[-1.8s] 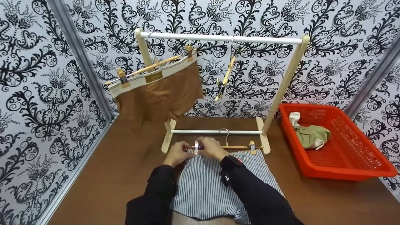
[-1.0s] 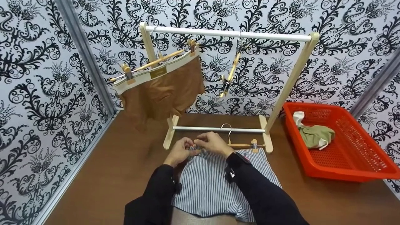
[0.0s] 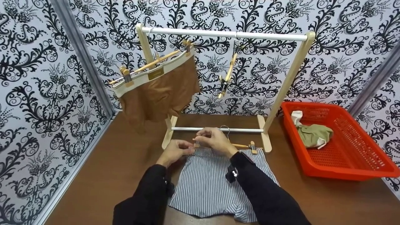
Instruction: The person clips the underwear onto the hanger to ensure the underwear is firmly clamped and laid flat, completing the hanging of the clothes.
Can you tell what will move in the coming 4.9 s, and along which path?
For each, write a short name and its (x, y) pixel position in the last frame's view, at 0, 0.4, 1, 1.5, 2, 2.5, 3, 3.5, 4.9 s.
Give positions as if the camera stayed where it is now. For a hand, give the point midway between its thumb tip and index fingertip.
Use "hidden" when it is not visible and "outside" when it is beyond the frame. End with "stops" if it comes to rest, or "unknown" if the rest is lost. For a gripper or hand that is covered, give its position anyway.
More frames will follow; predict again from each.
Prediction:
blue striped boxer shorts: (216, 183) (216, 183) (216, 183) (219, 184) (226, 184) (226, 184) (234, 185) (241, 185) (242, 185)
wooden clip hanger: (229, 145) (230, 145) (231, 146) (241, 147) (223, 147) (227, 147) (219, 146) (225, 146) (224, 147)
left hand: (195, 151) (195, 148) (195, 147) (194, 146) (196, 142) (221, 148) (246, 146) (252, 149) (250, 152)
right hand: (197, 140) (197, 141) (196, 142) (206, 137) (229, 139) (255, 140) (266, 153) (264, 156) (262, 157)

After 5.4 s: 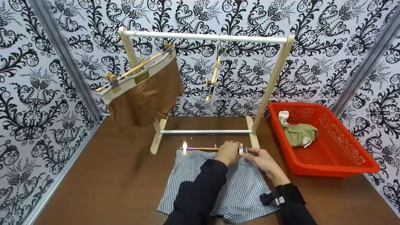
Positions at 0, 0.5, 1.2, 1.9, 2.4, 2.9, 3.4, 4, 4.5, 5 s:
left hand: (240, 153) (243, 152) (242, 142) (240, 136) stops
right hand: (247, 155) (246, 155) (246, 149) (247, 146) (247, 147) (248, 145) (248, 144) (248, 142) (247, 144) (244, 145)

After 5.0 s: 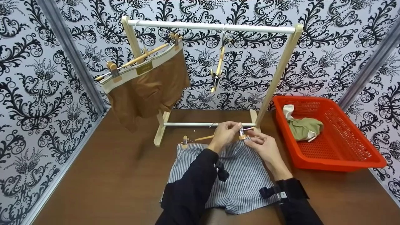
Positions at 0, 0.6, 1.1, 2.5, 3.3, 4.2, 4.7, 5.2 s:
blue striped boxer shorts: (231, 176) (230, 176) (227, 176) (221, 177) (228, 164) (244, 145) (251, 142) (265, 122)
wooden clip hanger: (212, 137) (213, 138) (213, 140) (219, 142) (228, 128) (245, 109) (258, 99) (275, 78)
left hand: (242, 127) (244, 131) (243, 131) (206, 145) (212, 126) (234, 100) (257, 92) (271, 70)
right hand: (248, 138) (253, 135) (249, 139) (245, 141) (248, 135) (267, 127) (277, 119) (294, 94)

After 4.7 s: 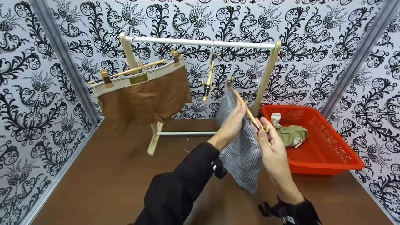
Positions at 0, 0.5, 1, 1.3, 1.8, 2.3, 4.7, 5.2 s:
blue striped boxer shorts: (241, 147) (252, 128) (254, 119) (256, 121) (256, 126) (260, 134) (252, 115) (252, 115)
wooden clip hanger: (246, 107) (259, 87) (262, 74) (260, 77) (265, 81) (268, 80) (262, 79) (262, 79)
left hand: (245, 100) (256, 81) (258, 70) (259, 75) (263, 78) (264, 82) (290, 148) (291, 151)
right hand: (263, 125) (276, 101) (280, 83) (276, 83) (275, 88) (278, 90) unknown

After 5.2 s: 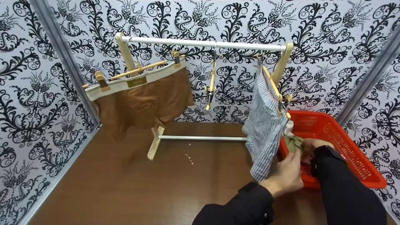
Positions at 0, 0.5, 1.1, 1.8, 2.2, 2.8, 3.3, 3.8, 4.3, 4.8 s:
green underwear with white waistband: (294, 142) (293, 141) (316, 145) (262, 180) (208, 162) (188, 165) (183, 170) (185, 176) (204, 194) (216, 180)
left hand: (301, 164) (299, 161) (305, 156) (249, 188) (197, 166) (183, 154) (181, 151) (186, 156) (201, 169) (215, 171)
right hand: (309, 160) (302, 155) (326, 148) (272, 178) (218, 160) (202, 163) (196, 165) (196, 170) (211, 160) (231, 149)

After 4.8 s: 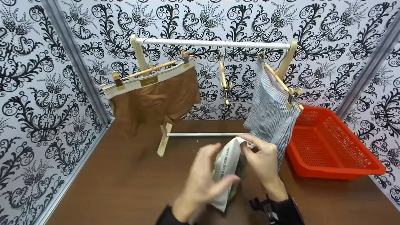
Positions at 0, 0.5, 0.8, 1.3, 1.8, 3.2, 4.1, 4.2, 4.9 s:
green underwear with white waistband: (229, 170) (239, 164) (241, 162) (245, 169) (231, 165) (221, 170) (219, 170) (219, 173) (211, 186)
left hand: (228, 161) (237, 174) (238, 175) (232, 175) (198, 160) (179, 162) (167, 146) (167, 147) (173, 159)
right hand: (242, 141) (246, 139) (253, 136) (272, 133) (277, 130) (264, 137) (272, 145) (273, 146) (248, 158)

